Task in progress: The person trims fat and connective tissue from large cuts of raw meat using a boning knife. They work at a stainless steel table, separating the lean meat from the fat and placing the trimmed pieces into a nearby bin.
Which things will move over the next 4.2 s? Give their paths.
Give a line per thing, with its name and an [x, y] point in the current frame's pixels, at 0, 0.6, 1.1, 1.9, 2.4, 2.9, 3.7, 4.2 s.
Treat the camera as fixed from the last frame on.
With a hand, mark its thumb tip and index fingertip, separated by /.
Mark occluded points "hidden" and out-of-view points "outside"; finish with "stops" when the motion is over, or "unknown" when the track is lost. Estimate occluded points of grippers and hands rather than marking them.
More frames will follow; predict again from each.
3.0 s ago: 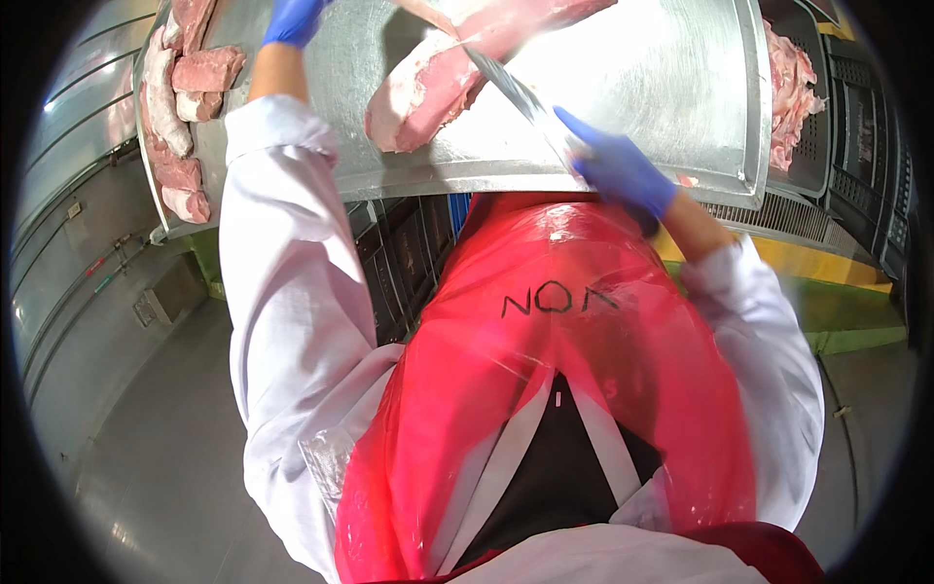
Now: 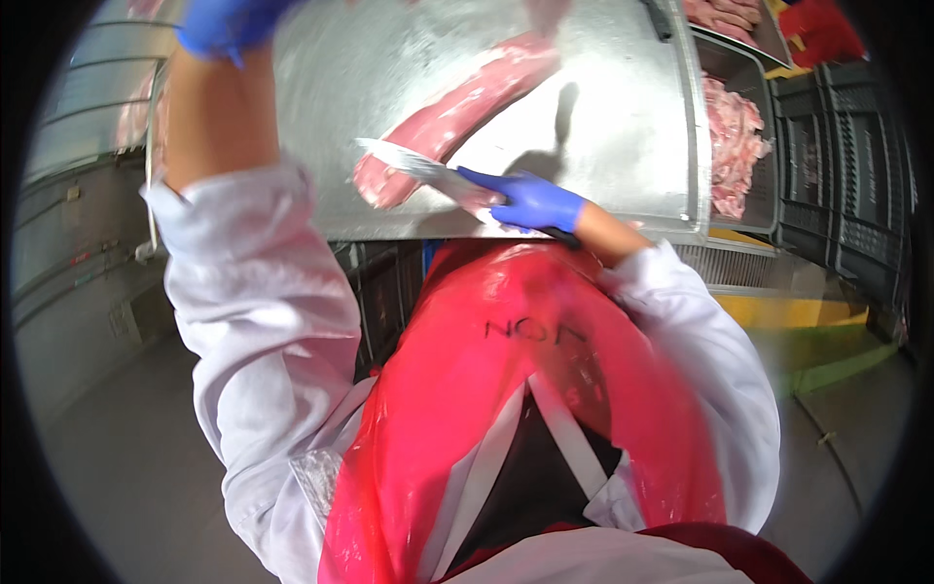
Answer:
black-handled butcher knife: [460, 187] [642, 138] [637, 118] [696, 189] [658, 137] [720, 206] [743, 252] [627, 114]
long strip of fatty meat trimming: [546, 18] [505, 140] [502, 145] [566, 97] [567, 117] [574, 120] hidden hidden
small pale piece of fat: hidden [622, 121] [631, 98] [654, 134] hidden hidden hidden hidden
left hand: outside [604, 132]/[604, 117] [612, 101]/[609, 96] [520, 150]/[533, 141] [576, 115]/[565, 116] [628, 73]/[616, 76] [626, 155]/[624, 153] [276, 235]/[280, 253]
right hand: [488, 208]/[458, 170] [637, 150]/[655, 118] [638, 149]/[651, 116] [687, 208]/[709, 175] [657, 156]/[667, 129] [711, 223]/[722, 207] [729, 268]/[743, 254] [631, 140]/[631, 125]

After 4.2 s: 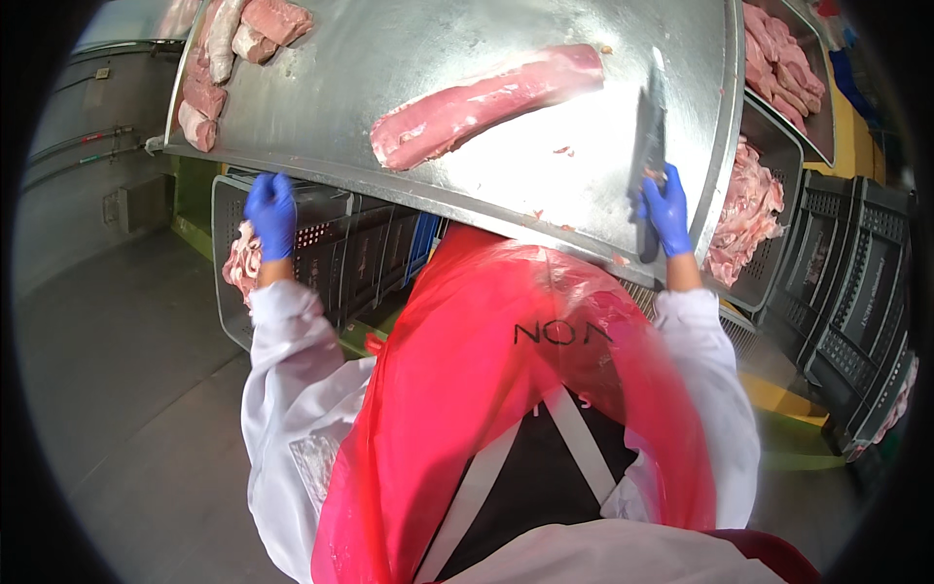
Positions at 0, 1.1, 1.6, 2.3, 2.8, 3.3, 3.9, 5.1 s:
black-handled butcher knife: [651, 153] [576, 106] [619, 91] [583, 70] [591, 98] [559, 144] [522, 117] [456, 189]
long pink pork loin: [486, 104] [510, 112] [536, 117] [529, 116] [521, 115] [517, 121] [497, 126] [496, 108]
long strip of fatty meat trimming: hidden hidden hidden [543, 58] [532, 57] [510, 63] [487, 89] [366, 140]
left hand: [280, 171]/[279, 189] [486, 161]/[461, 125] [545, 56]/[534, 60] [540, 48]/[534, 51] [530, 39]/[530, 45] [493, 17]/[500, 18] [482, 68]/[480, 62] [264, 89]/[259, 66]
right hand: [646, 179]/[651, 165] [567, 109]/[590, 86] [612, 107]/[635, 73] [590, 79]/[571, 50] [596, 103]/[571, 76] [564, 144]/[551, 103] [525, 118]/[520, 85] [453, 191]/[435, 158]

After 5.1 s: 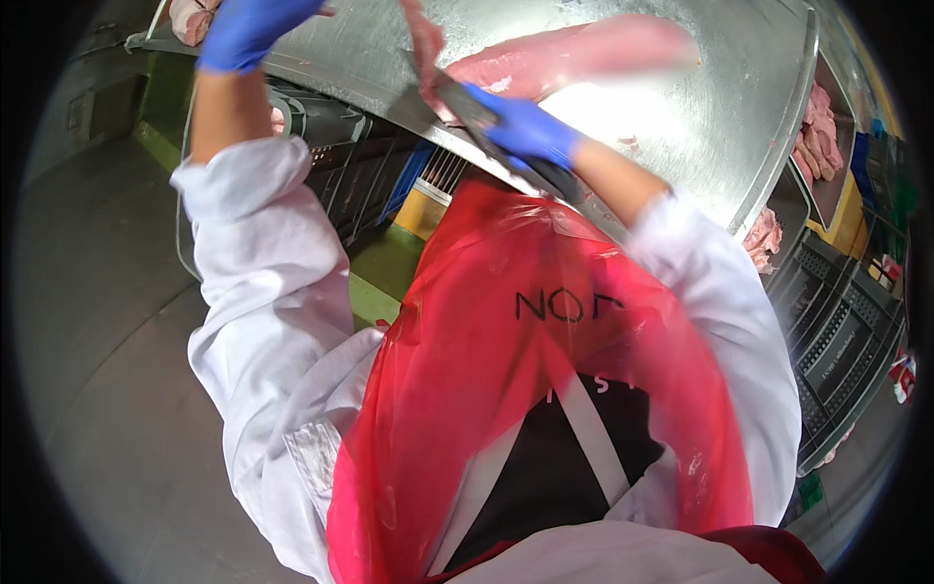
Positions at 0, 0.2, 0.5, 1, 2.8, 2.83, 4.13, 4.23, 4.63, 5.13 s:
black-handled butcher knife: [485, 128] [433, 150] [599, 67] [537, 91] [487, 10] [479, 7] [508, 111] [513, 118] [454, 68] [599, 108]
long pink pork loin: [555, 58] [555, 58] [555, 58] [555, 58] [558, 12] [558, 12] [552, 19] stops
long strip of fatty meat trimming: [423, 41] [193, 81] [208, 196] hidden hidden hidden hidden hidden hidden hidden
small pink meat scrap: hidden hidden hidden hidden [445, 12] [447, 13] [450, 64] [438, 64] [428, 63] hidden
left hand: outside [87, 139]/[84, 104] [160, 252]/[137, 240] [346, 136]/[325, 114] [445, 16]/[444, 18] [444, 16]/[444, 17] [425, 58]/[421, 62] [416, 61]/[411, 65] [404, 57]/[400, 59] [214, 136]/[213, 131]
right hand: [483, 130]/[468, 90] [448, 165]/[417, 130] [596, 81]/[599, 37] [554, 101]/[518, 69] [490, 21]/outside [483, 19]/outside [533, 141]/[519, 96] [548, 156]/[532, 113] [476, 96]/[463, 56] [602, 135]/[620, 104]

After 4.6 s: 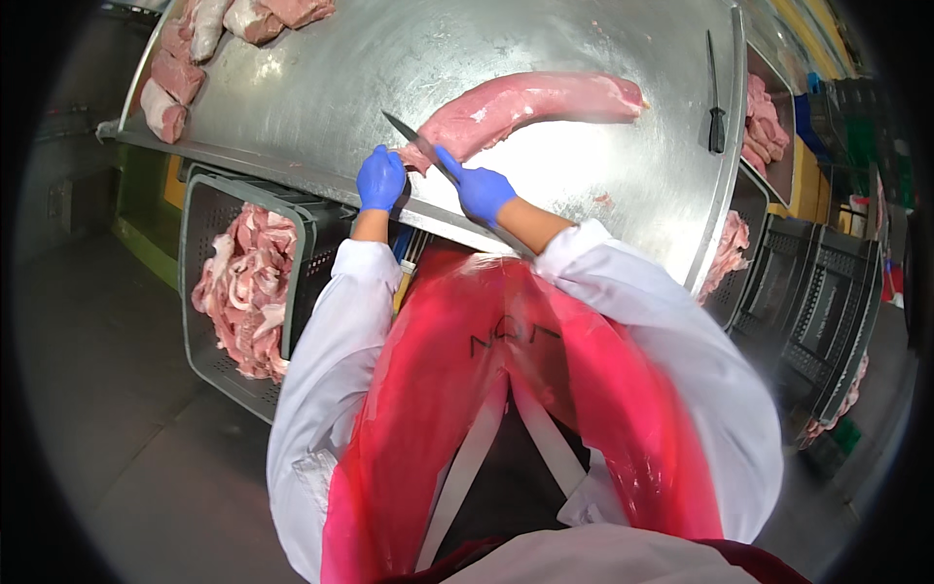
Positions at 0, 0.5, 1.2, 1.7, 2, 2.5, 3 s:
black-handled butcher knife: [439, 162] [573, 175] [637, 221] [572, 96] [571, 187] [654, 242] [686, 287]
long pink pork loin: [520, 98] [520, 98] [545, 103] [540, 122] [482, 104] [710, 62] [803, 135]
short chunk of pork loin: hidden hidden hidden hidden [584, 101] [584, 101] [556, 117]
left hand: [388, 155]/[383, 156] [217, 252]/[214, 246] [521, 125]/[506, 93] [527, 134]/[534, 117] [505, 107]/[483, 85] [693, 46]/[682, 30] [605, 108]/[596, 101]
right hand: [464, 185]/[445, 148] [581, 198]/[590, 166] [630, 250]/[640, 236] [583, 132]/[587, 92] [586, 218]/[584, 179] [642, 274]/[671, 249] [665, 312]/[691, 299]

